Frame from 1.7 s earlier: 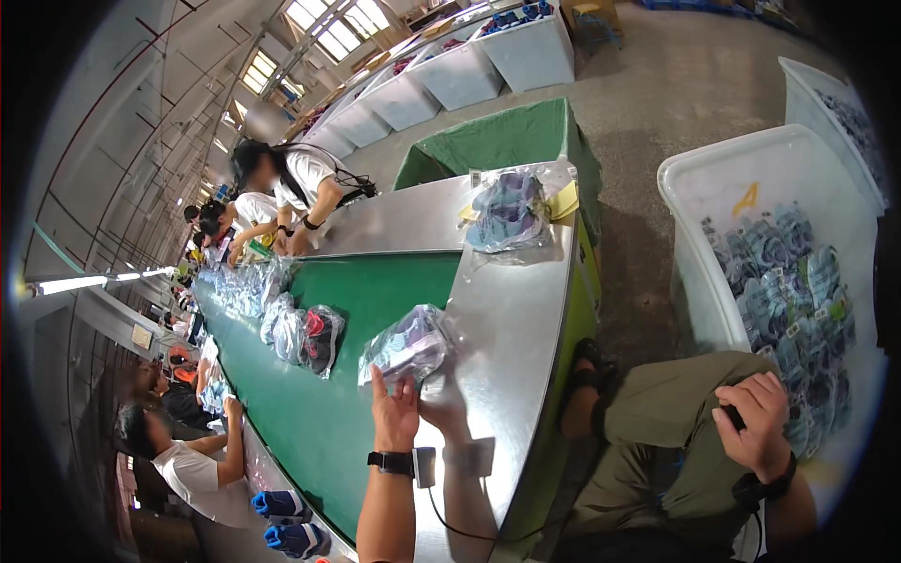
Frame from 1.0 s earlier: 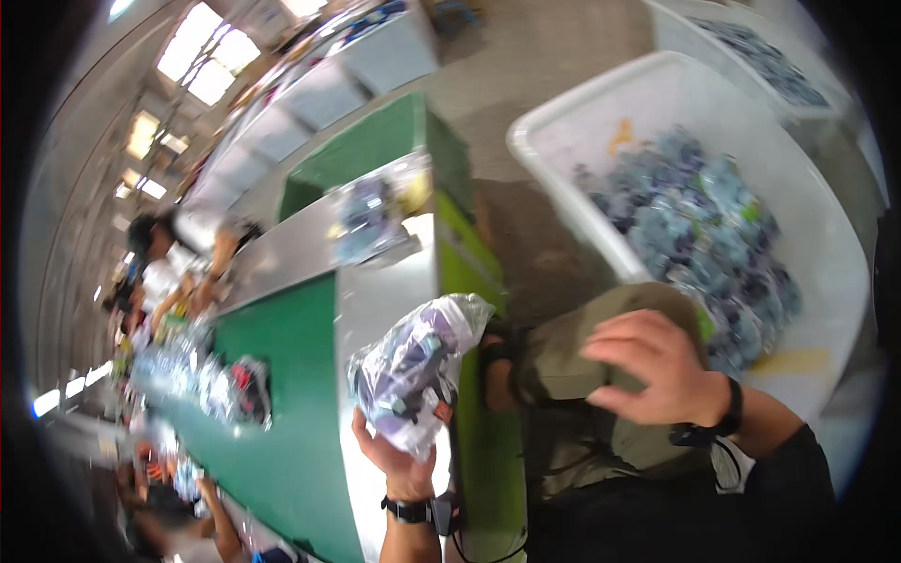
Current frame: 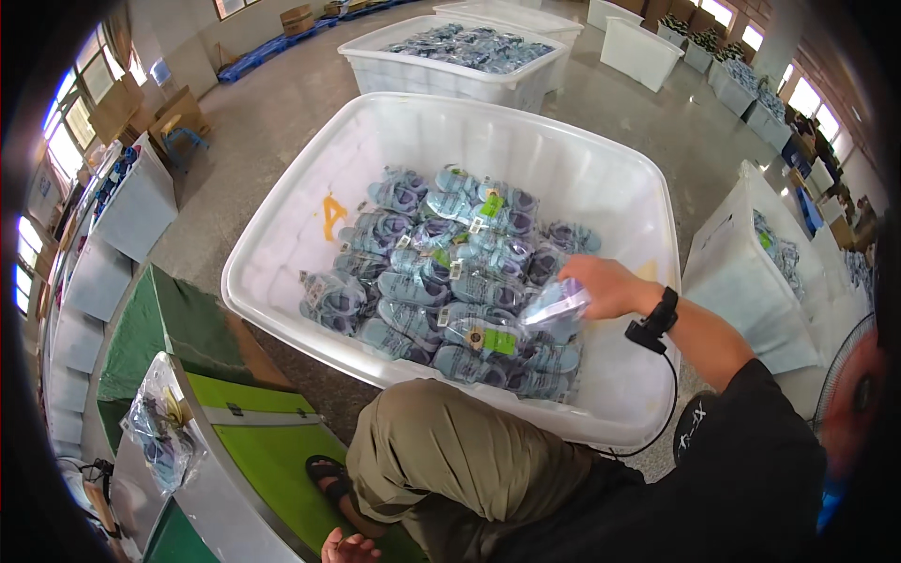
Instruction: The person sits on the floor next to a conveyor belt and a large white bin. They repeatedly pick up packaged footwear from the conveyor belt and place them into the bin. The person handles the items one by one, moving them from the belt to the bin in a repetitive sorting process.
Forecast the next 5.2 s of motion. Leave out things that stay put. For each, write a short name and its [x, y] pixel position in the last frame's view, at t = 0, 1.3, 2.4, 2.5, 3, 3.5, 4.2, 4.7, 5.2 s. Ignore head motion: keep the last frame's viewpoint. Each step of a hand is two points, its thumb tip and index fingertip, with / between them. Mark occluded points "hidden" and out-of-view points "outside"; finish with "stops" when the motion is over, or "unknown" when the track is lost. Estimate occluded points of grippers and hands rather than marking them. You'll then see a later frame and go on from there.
left hand: [329, 552]/[337, 529] outside outside outside outside outside outside unknown
right hand: [584, 307]/[565, 280] [441, 444]/[425, 423] [435, 426]/[427, 424] [437, 426]/[428, 424] [428, 431]/[419, 432] [422, 441]/[413, 442] [398, 474]/[388, 469] [403, 479]/[405, 474] [398, 488]/[400, 479]

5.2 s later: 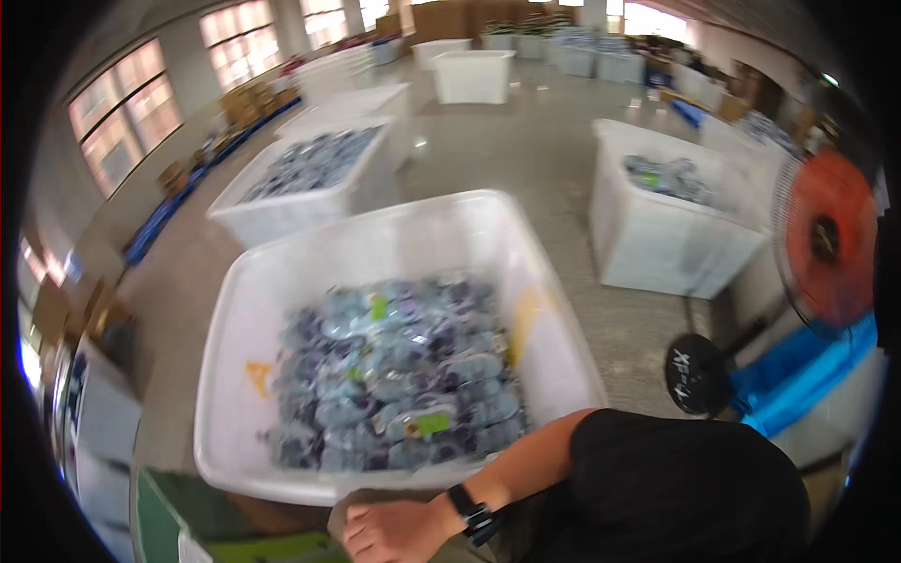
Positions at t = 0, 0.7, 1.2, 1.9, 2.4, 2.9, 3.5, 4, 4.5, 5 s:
bagged light blue and purple shoes: hidden hidden hidden hidden hidden outside [298, 468] [455, 403] [427, 476] [427, 476]
right hand: outside [389, 547]/[386, 548] [396, 534]/[387, 539] [393, 519]/[384, 521] [389, 529]/[379, 534] outside [402, 448]/[357, 430] [512, 408]/[488, 391] [454, 443]/[437, 434] [398, 538]/[375, 538]

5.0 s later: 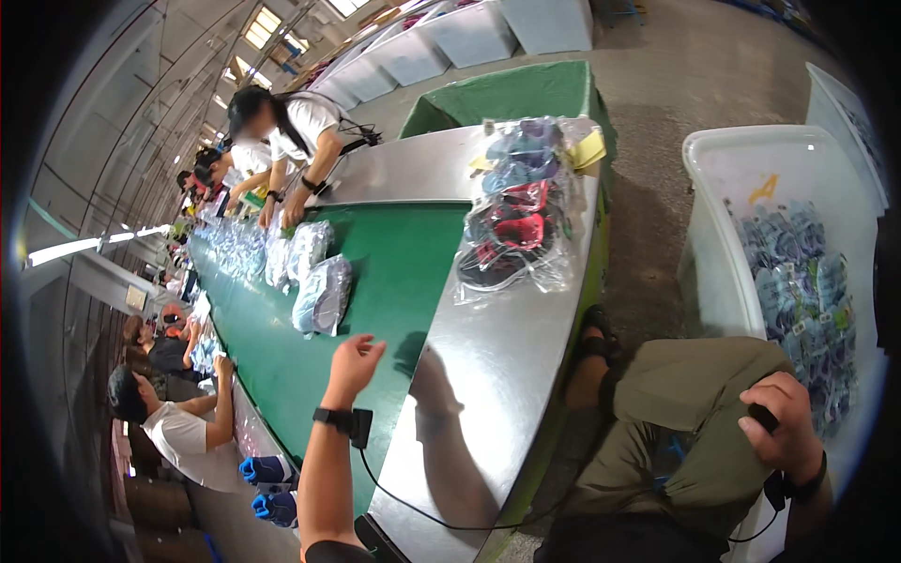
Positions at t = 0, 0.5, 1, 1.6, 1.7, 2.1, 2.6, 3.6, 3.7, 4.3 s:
bagged light blue and purple shoes: [324, 296] [327, 295] [331, 313] [375, 307] [381, 320] [535, 344] [649, 363] [679, 364] [677, 364] [867, 321]
left hand: [382, 345]/[369, 339] [350, 311]/[318, 302] [398, 357]/[371, 344] [346, 329]/[370, 317] [347, 341]/[371, 322] [457, 394]/[481, 342] [537, 376]/[584, 355] [568, 376]/[610, 357] [570, 381]/[610, 360] [579, 385]/[607, 363]
right hand: [749, 423]/[754, 400] [750, 396]/[755, 390] [748, 398]/[752, 388] [742, 400]/[747, 394] [741, 399]/[746, 394] [707, 424]/[717, 380] [680, 420]/[697, 351] [621, 470]/[639, 400] [621, 463]/[636, 401] [820, 401]/[849, 349]

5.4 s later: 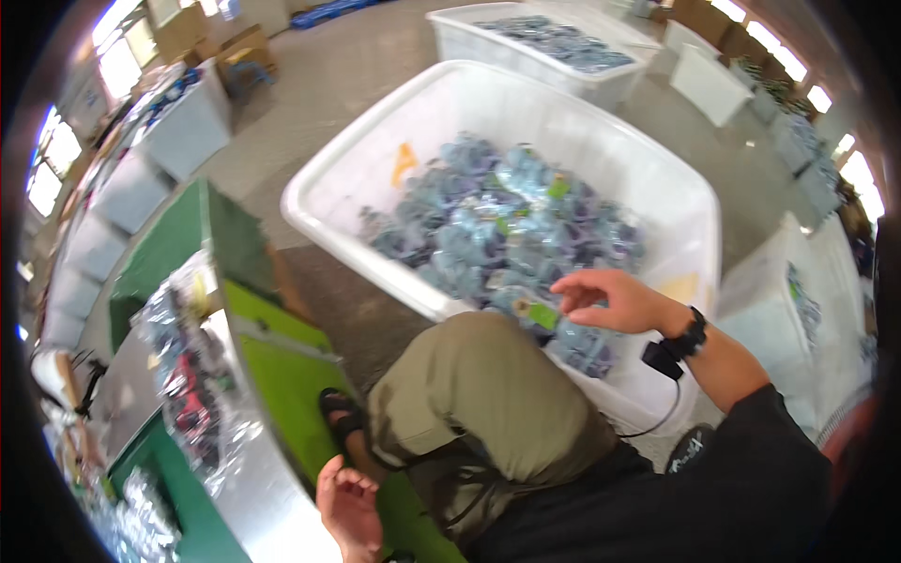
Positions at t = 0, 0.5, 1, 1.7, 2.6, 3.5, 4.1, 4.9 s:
bagged light blue and purple shoes: [133, 519] [133, 519] [133, 519] [155, 495] [200, 528] [323, 527] [441, 430] [621, 226]
left hand: [322, 479]/[333, 460] [327, 515]/[343, 486] [160, 513]/[161, 505] [181, 507]/[161, 507] outside/[208, 537] [357, 559]/[296, 541] [402, 535]/[331, 491] [324, 495]/[327, 461]
right hand: [577, 321]/[560, 295] [477, 366]/[458, 353] [482, 364]/[471, 357] [478, 367]/[472, 362] [462, 376]/[458, 373] [443, 506]/[410, 488] [405, 543]/[365, 525] [644, 259]/[637, 231]

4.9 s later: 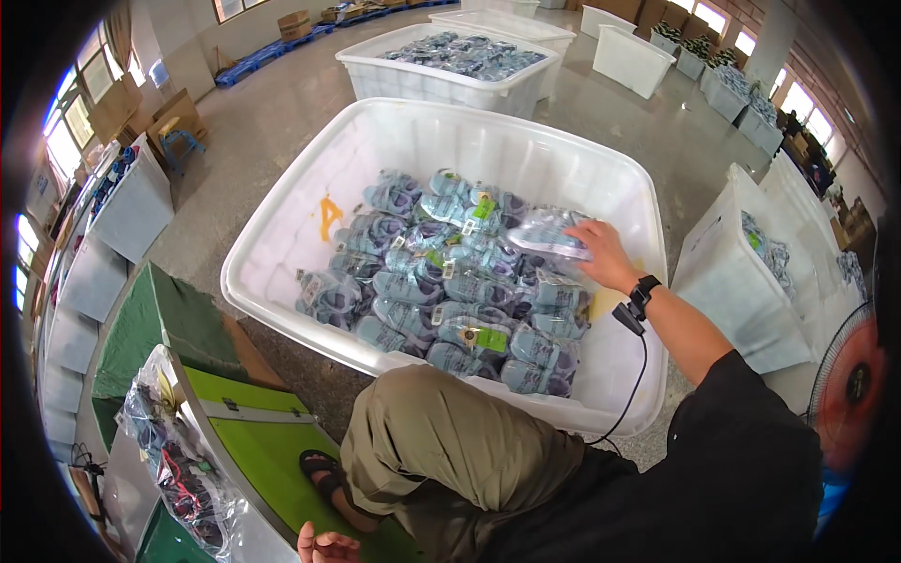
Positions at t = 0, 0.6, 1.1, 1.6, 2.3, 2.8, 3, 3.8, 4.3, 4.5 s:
bagged light blue and purple shoes: [550, 234] hidden hidden hidden hidden hidden hidden [575, 262] stops
bagged light blue and purple shoes: hidden hidden hidden outside outside outside outside [358, 430] [572, 197] [583, 217]
left hand: [313, 554]/[310, 523] outside outside outside outside outside outside [376, 519]/[364, 466] [387, 526]/[373, 498] [383, 537]/[372, 513]
right hand: [582, 260]/[568, 234] [485, 312]/[465, 293] [420, 437]/[390, 426] [420, 415]/[409, 409] [423, 421]/[404, 413] [413, 435]/[395, 426] [410, 452]/[385, 443] [410, 498]/[358, 487] [595, 235]/[594, 202] [577, 279]/[575, 253]

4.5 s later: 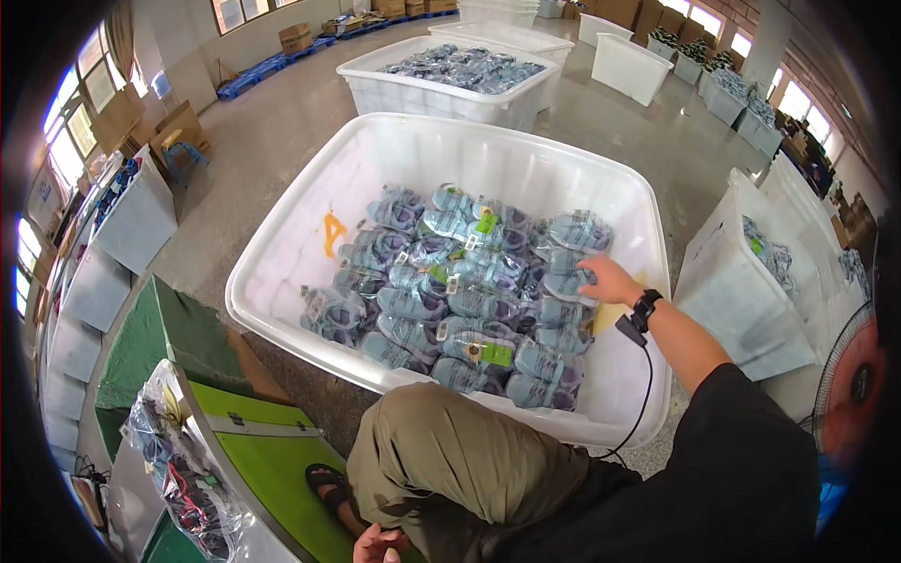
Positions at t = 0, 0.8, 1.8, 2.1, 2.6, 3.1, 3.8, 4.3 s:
bagged light blue shoes with green tag: hidden hidden outside outside outside outside [452, 529] [499, 515]
left hand: [390, 551]/[379, 527] [403, 518]/[391, 500] outside outside outside outside/[314, 562] [368, 559]/[385, 532] [388, 558]/[405, 532]
right hand: [580, 292]/[578, 266] [499, 377]/[476, 367] [508, 333]/[498, 319] [489, 318]/[476, 295] [452, 431]/[415, 409] [373, 545]/[333, 514] [443, 533]/[398, 498] [444, 508]/[412, 480]

